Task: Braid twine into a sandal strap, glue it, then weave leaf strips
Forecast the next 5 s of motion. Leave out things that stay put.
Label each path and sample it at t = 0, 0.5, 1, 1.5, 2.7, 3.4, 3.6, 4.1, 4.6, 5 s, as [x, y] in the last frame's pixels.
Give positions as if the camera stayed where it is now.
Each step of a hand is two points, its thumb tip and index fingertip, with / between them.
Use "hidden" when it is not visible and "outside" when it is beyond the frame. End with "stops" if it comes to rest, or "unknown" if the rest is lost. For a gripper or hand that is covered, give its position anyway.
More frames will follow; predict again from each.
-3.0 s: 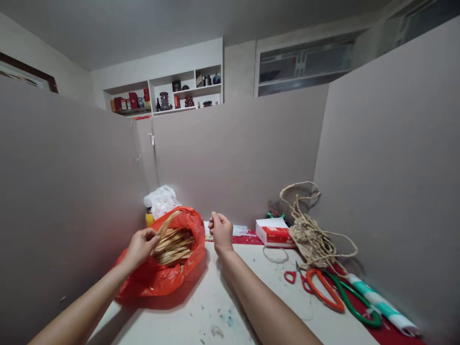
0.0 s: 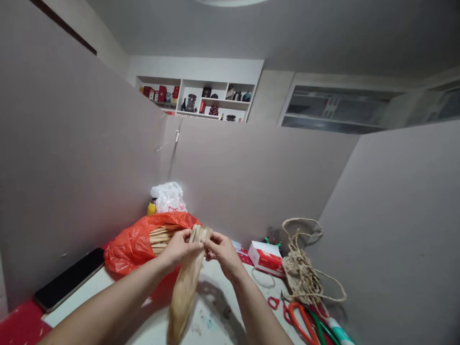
wide dried corn husk: [187, 283] [185, 305] [182, 301] [181, 303] [198, 279] [188, 299] [190, 300] [190, 302] [192, 307] [203, 279]
bunch of corn husk strips: hidden hidden hidden hidden [218, 270] [219, 308] [221, 309] [227, 316] [225, 315] [227, 260]
left hand: [205, 246]/[203, 238] [201, 257]/[201, 254] [201, 255]/[200, 256] [202, 256]/[198, 257] [201, 245]/[198, 245] [202, 252]/[199, 250] [203, 253]/[199, 252] [204, 254]/[201, 256] [204, 253]/[200, 256] [196, 244]/[191, 247]
right hand: [201, 238]/[201, 239] [198, 257]/[200, 261] [200, 257]/[203, 260] [200, 258]/[203, 261] [228, 240]/[226, 241] [205, 246]/[211, 254] [200, 252]/[212, 261] [201, 256]/[208, 263] [204, 259]/[208, 261] [239, 238]/[238, 241]

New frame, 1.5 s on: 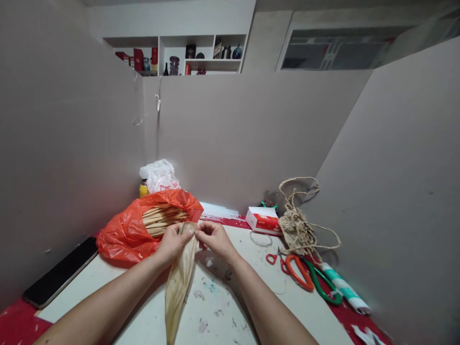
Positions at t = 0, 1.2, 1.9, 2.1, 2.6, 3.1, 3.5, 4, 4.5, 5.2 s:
wide dried corn husk: [180, 279] [193, 255] [186, 275] [188, 275] [188, 277] [190, 281] [200, 252] [190, 281] [198, 279] [200, 277]
bunch of corn husk strips: hidden [215, 241] [218, 278] [220, 279] [227, 284] [225, 282] [224, 231] [227, 244] [230, 264] [232, 265]
left hand: [197, 231]/[193, 232] [194, 220]/[191, 221] [196, 227]/[194, 225] [197, 228]/[194, 227] [199, 229]/[196, 231] [198, 228]/[195, 231] [189, 220]/[185, 224] [189, 218]/[188, 226] [196, 225]/[194, 228] [200, 230]/[201, 230]
right hand: [195, 233]/[199, 235] [223, 211]/[222, 212] [199, 221]/[206, 228] [194, 228]/[207, 235] [196, 231]/[204, 237] [200, 234]/[204, 235] [235, 207]/[234, 211] unknown

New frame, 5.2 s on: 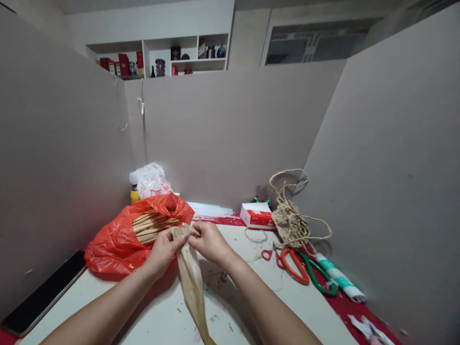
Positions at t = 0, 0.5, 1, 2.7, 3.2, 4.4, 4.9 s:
wide dried corn husk: [192, 285] [197, 257] [172, 261] [181, 263] [181, 273] [179, 237] [158, 278]
bunch of corn husk strips: [224, 268] [222, 233] [264, 225] hidden [213, 263] [258, 243] [292, 226]
left hand: [190, 235]/[191, 234] [185, 230]/[184, 232] [178, 223]/[179, 223] [170, 219]/[171, 221] [176, 220]/[183, 220] [181, 225]/[180, 228] [174, 215]/[174, 217]
right hand: [191, 239]/[199, 240] [230, 213]/[230, 218] [272, 191]/[267, 193] unknown

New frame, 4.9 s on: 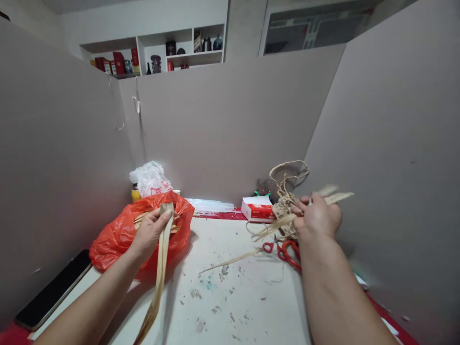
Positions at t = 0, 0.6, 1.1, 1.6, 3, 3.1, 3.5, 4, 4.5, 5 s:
wide dried corn husk: [160, 273] [141, 251] [125, 233] stops
bunch of corn husk strips: [291, 218] [235, 236] [227, 256] [210, 238] [195, 268] [197, 266] [196, 265] [240, 224] [211, 261] [208, 264]
right hand: [307, 193]/[314, 196] [220, 198]/[227, 204] [200, 222]/[209, 222] [210, 214]/[212, 219] [215, 211]/[216, 213] [215, 210]/[216, 212] [218, 212]/[220, 215] [287, 185]/[283, 192] [222, 218]/[227, 219] [219, 215]/[221, 215]

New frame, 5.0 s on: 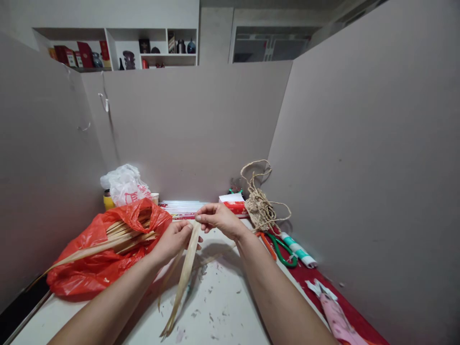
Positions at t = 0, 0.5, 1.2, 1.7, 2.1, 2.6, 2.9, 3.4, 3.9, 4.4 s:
bunch of corn husk strips: [185, 271] [165, 281] [169, 280] [169, 280] [170, 279] [170, 280] [170, 280] [166, 285] [173, 280] [177, 273]
left hand: [199, 224]/[200, 233] [197, 225]/[199, 232] [197, 223]/[196, 232] [197, 222]/[195, 234] [197, 223]/[196, 233] [198, 224]/[195, 235] [196, 223]/[193, 232] [194, 229]/[190, 236] [190, 222]/[189, 229] [191, 225]/[191, 229]
right hand: [195, 219]/[197, 218] [190, 221]/[193, 223] [192, 221]/[193, 221] [194, 223]/[190, 220] [193, 219]/[195, 223] [193, 221]/[196, 224] [191, 212]/[196, 221] [183, 220]/[195, 230] [191, 212]/[194, 222] [188, 215]/[193, 226]

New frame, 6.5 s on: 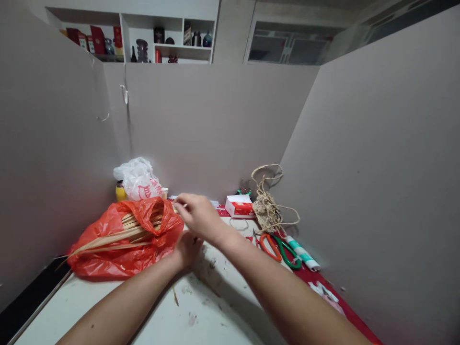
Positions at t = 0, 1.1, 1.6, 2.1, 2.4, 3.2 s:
right hand: [175, 206]/[174, 213] [198, 222]/[203, 234] [200, 221]/[198, 225] [213, 218]/[213, 216] [212, 222]/[210, 217] [212, 223]/[207, 219]

